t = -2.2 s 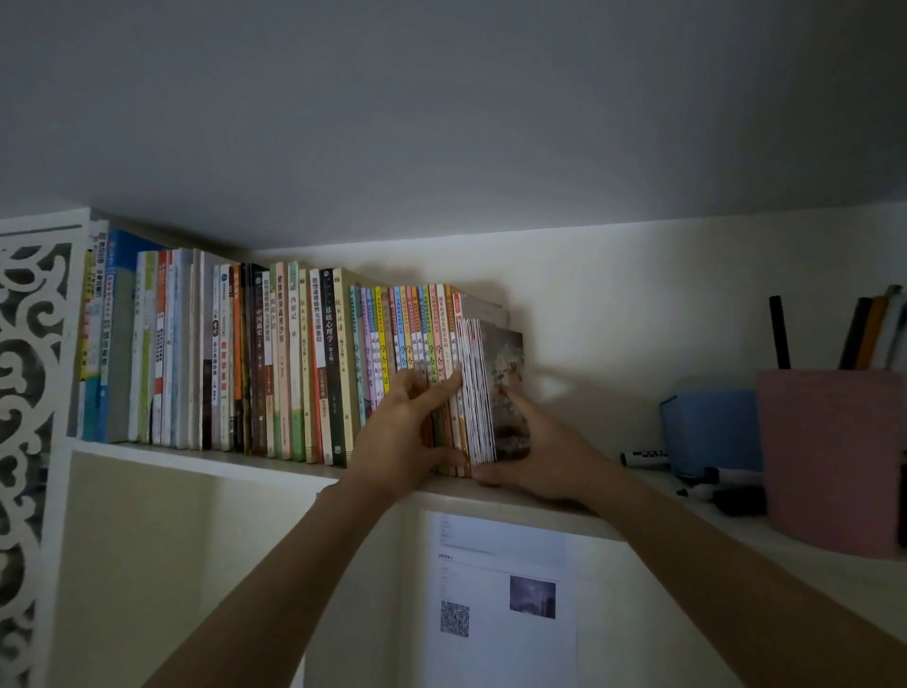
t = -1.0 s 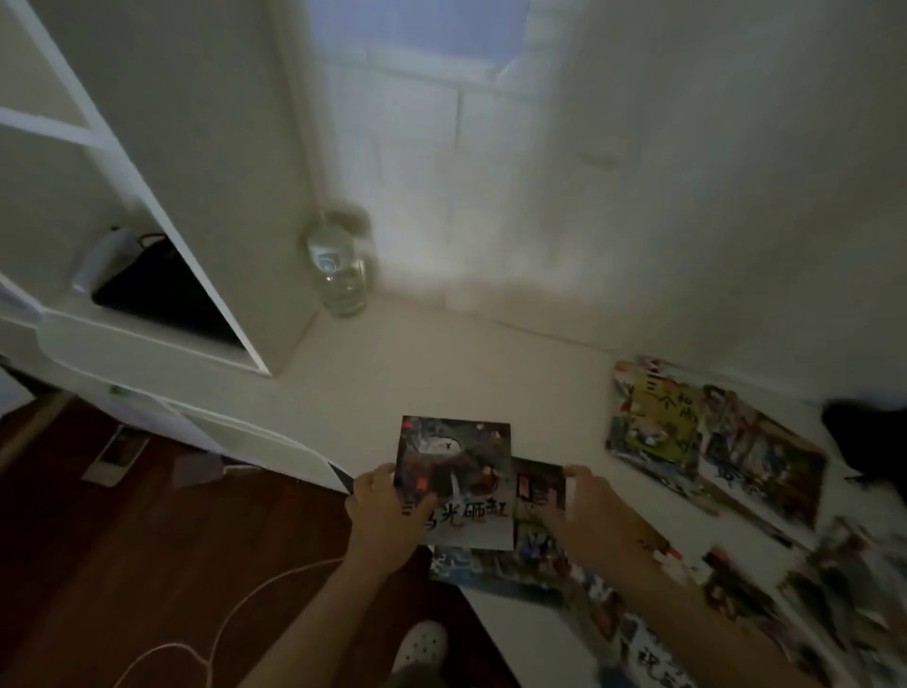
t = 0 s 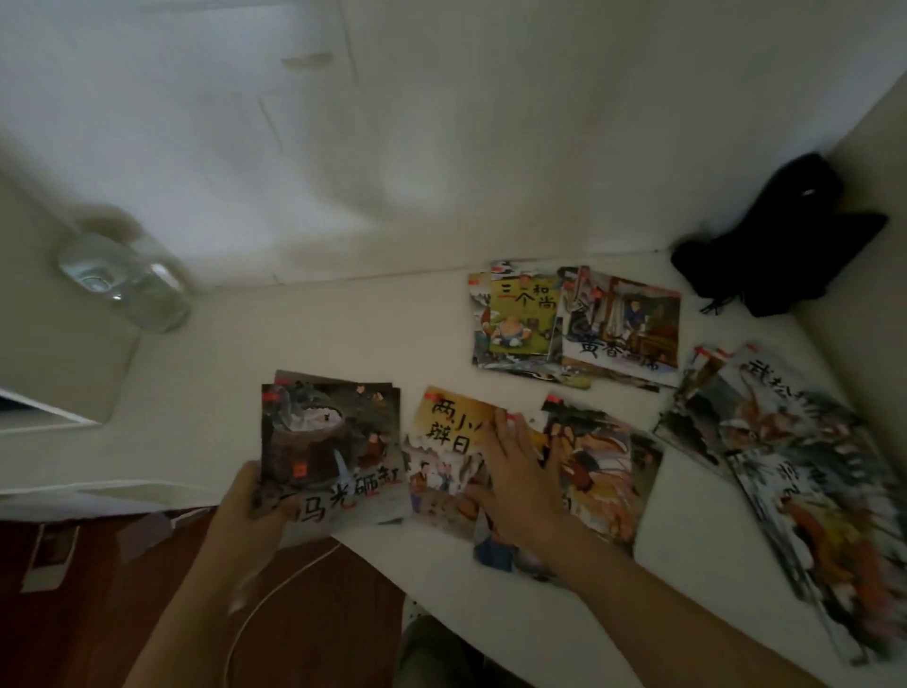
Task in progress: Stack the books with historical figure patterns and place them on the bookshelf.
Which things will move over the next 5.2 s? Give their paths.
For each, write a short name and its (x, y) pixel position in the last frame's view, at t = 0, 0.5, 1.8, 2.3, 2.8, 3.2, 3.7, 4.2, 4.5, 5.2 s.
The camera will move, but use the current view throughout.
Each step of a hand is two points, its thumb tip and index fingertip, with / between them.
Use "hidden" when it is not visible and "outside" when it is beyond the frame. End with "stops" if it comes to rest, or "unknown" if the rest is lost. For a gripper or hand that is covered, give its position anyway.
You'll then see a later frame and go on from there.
picture book stack with gray water-jar cover: (330, 457) (301, 406) (331, 460) (473, 459) (452, 413) (399, 349) hidden hidden hidden hidden
picture book pile with white and orange cover: (574, 489) (562, 488) (507, 467) (472, 530) hidden hidden hidden hidden hidden hidden
left hand: (297, 498)/(293, 474) (281, 450)/(260, 424) (312, 476)/(292, 450) (444, 482)/(411, 434) (411, 428)/(399, 388) (361, 396)/(341, 375) unknown
right hand: (463, 479)/(484, 416) (574, 511)/(638, 452) (552, 449)/(561, 448) (496, 461)/(505, 434) (489, 432)/(496, 403) (446, 372)/(473, 313) unknown

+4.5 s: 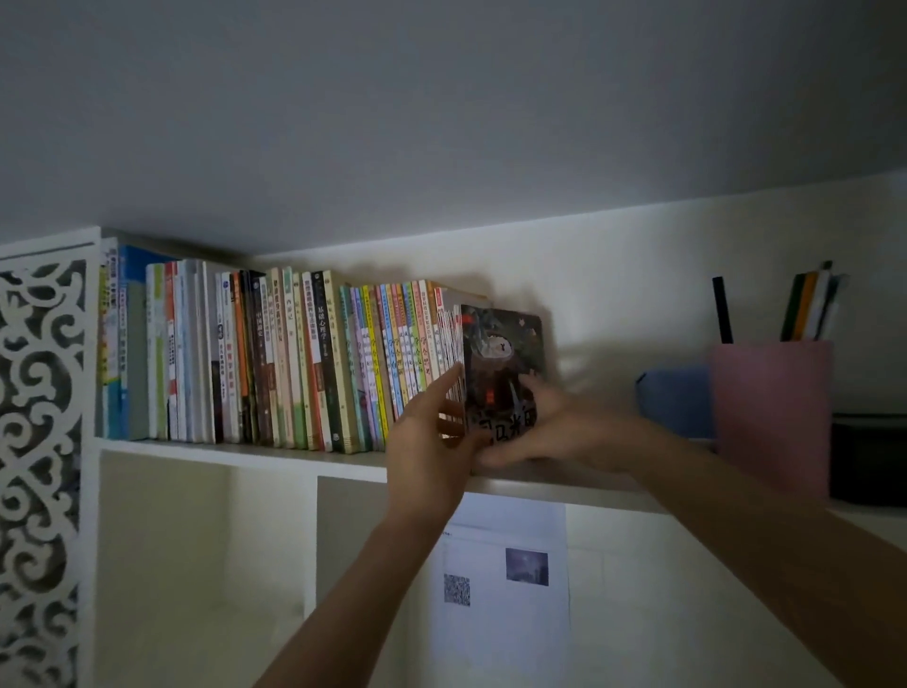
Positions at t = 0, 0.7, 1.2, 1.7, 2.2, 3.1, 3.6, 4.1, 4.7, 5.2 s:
left hand: (482, 427)/(461, 359) (470, 426)/(460, 363) outside outside outside outside outside unknown
right hand: (485, 470)/(475, 395) (462, 454)/(481, 372) outside outside outside outside unknown

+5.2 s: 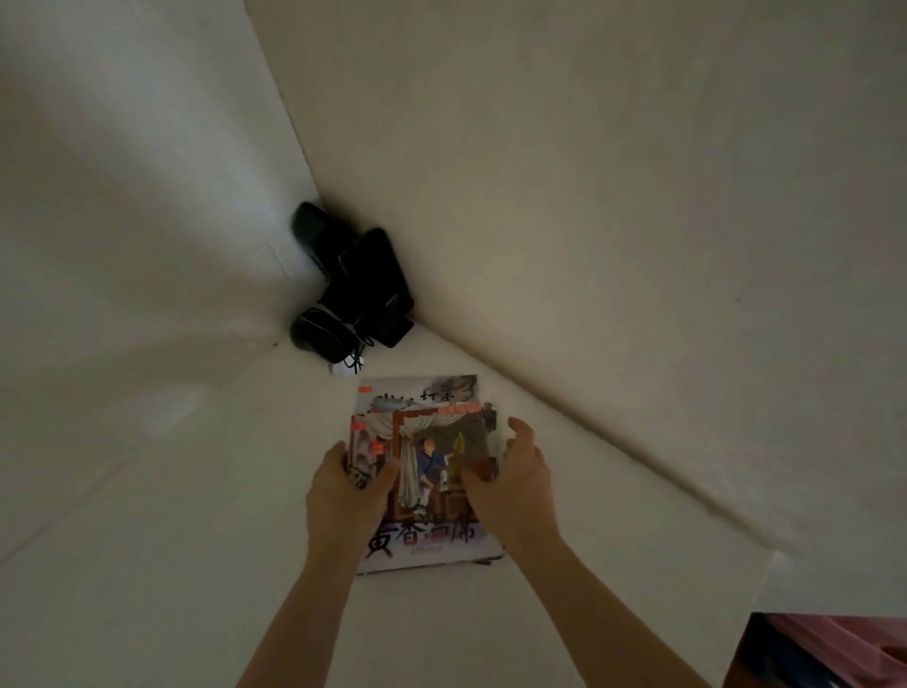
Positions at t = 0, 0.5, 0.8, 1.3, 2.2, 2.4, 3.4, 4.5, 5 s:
picture book stack with blue-robed boy cover: (428, 485) (422, 496) (366, 477) (365, 489) (389, 487) (398, 484) hidden hidden hidden
picture book pile with tiger cover: (418, 396) (399, 391) (338, 392) (354, 426) hidden hidden hidden hidden hidden
left hand: (400, 459)/(370, 454) (391, 489)/(374, 450) (333, 498)/(294, 433) (284, 481)/(303, 460) (378, 517)/(322, 465) (368, 527)/(316, 485) unknown
right hand: (465, 464)/(510, 419) (432, 468)/(467, 449) (418, 465)/(435, 416) (436, 424)/(426, 422) (402, 512)/(426, 442) (433, 509)/(438, 470) unknown

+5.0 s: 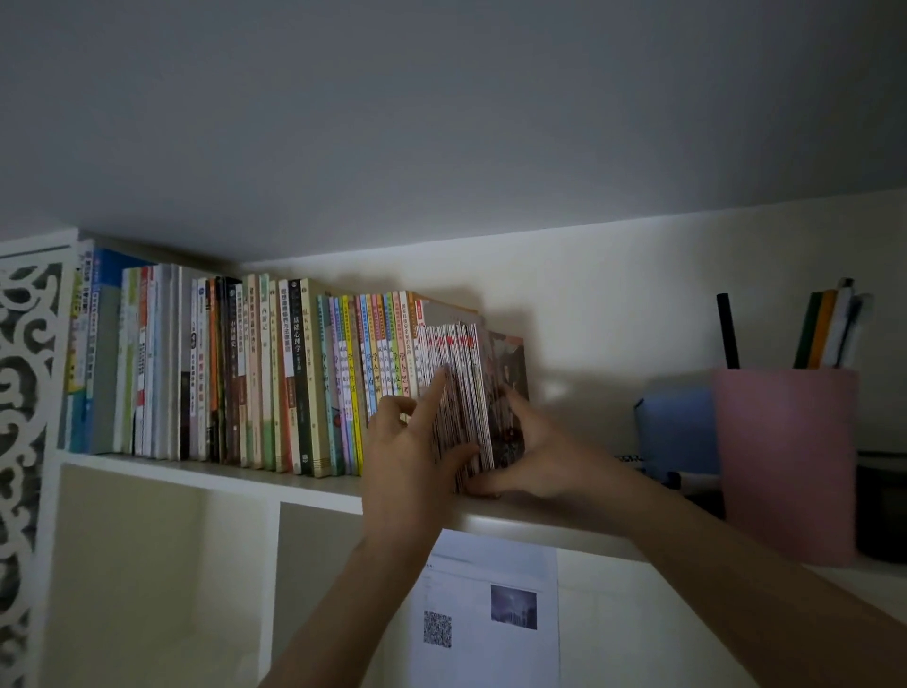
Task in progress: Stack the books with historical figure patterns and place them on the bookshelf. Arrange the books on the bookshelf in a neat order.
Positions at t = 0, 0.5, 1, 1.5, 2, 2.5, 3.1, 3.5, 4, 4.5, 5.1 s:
picture book stack with blue-robed boy cover: (493, 400) (477, 410) (476, 409) (460, 407) (461, 419) stops
left hand: (471, 442)/(447, 369) (450, 450)/(428, 374) (437, 472)/(423, 381) (431, 449)/(424, 376) (393, 430)/(372, 323) (360, 427)/(328, 342) (337, 445)/(334, 378) (317, 460)/(317, 369) (292, 446)/(282, 362) (274, 339)/(269, 292) (274, 328)/(252, 291)
right hand: (458, 500)/(471, 379) (447, 462)/(469, 343) (454, 477)/(476, 340) (418, 438)/(445, 299) (387, 390)/(398, 291) (387, 396)/(390, 277) (348, 411)/(333, 293) (323, 417)/(322, 293) (270, 401)/(281, 286) (271, 319)/(287, 285) (282, 353)/(288, 289)

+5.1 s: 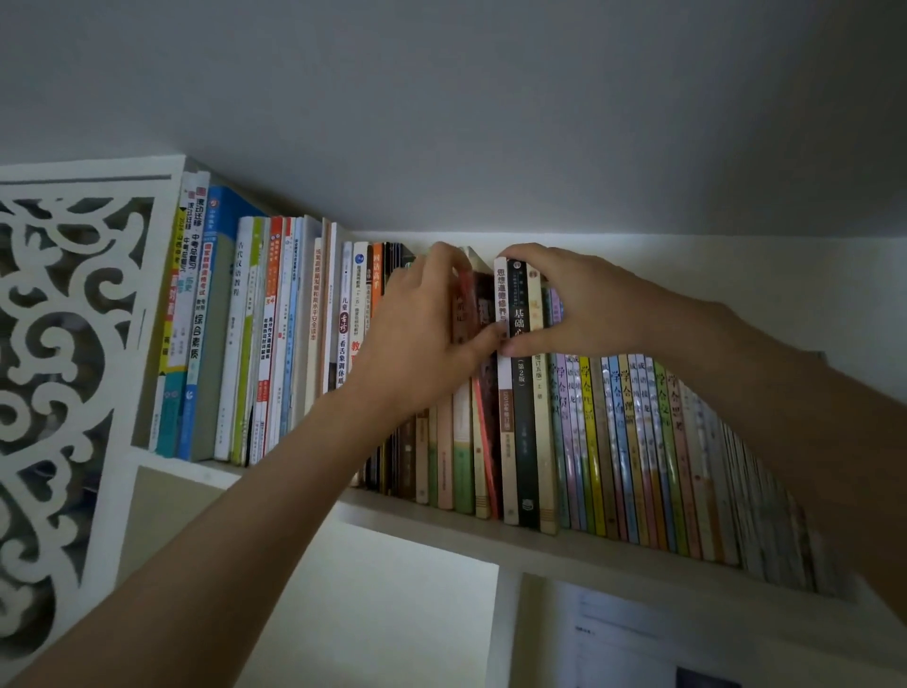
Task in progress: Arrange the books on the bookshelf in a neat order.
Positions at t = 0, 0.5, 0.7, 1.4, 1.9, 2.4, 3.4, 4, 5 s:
red children's encyclopedia book: (482, 394) (429, 348) (423, 374) (607, 417) (637, 443) (657, 428) (692, 404) (749, 431) (714, 433)
left hand: (502, 321)/(470, 267) (413, 285)/(403, 266) (403, 332)/(382, 299) (569, 346)/(559, 307) (602, 376)/(588, 343) (631, 363)/(630, 319) (696, 332)/(669, 289) (806, 489)/(725, 293) (732, 478)/(701, 285)
right hand: (499, 355)/(494, 270) (522, 413)/(498, 247) (541, 466)/(508, 257) (724, 429)/(747, 328) (721, 425)/(747, 326) (691, 440)/(686, 285) (721, 435)/(734, 296) (782, 546)/(822, 406) (767, 559)/(786, 406)

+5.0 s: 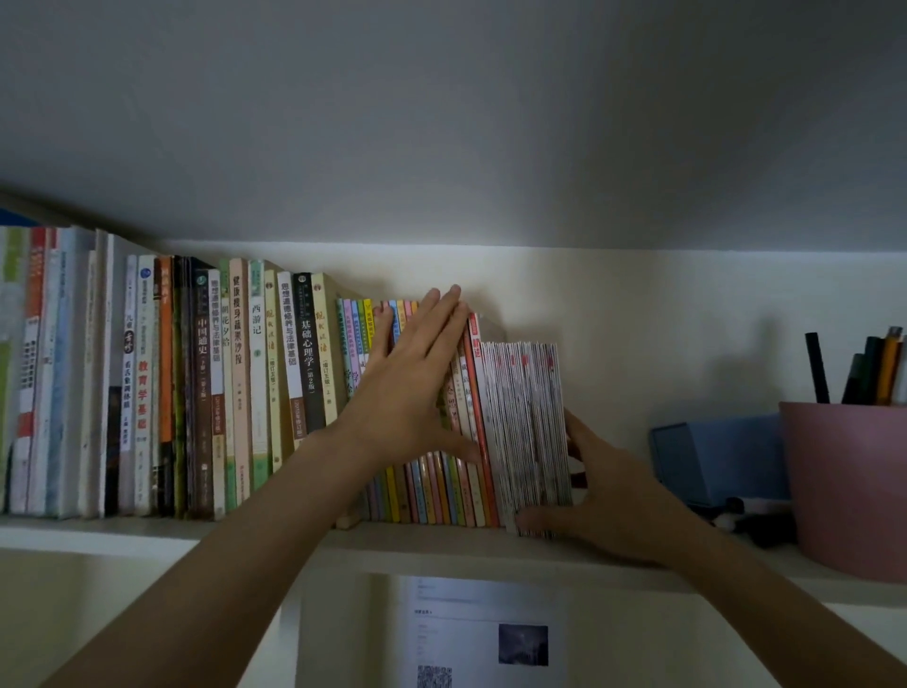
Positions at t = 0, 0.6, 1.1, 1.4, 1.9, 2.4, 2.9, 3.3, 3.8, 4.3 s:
left hand: (492, 455)/(464, 294) (367, 505)/(297, 383) unknown

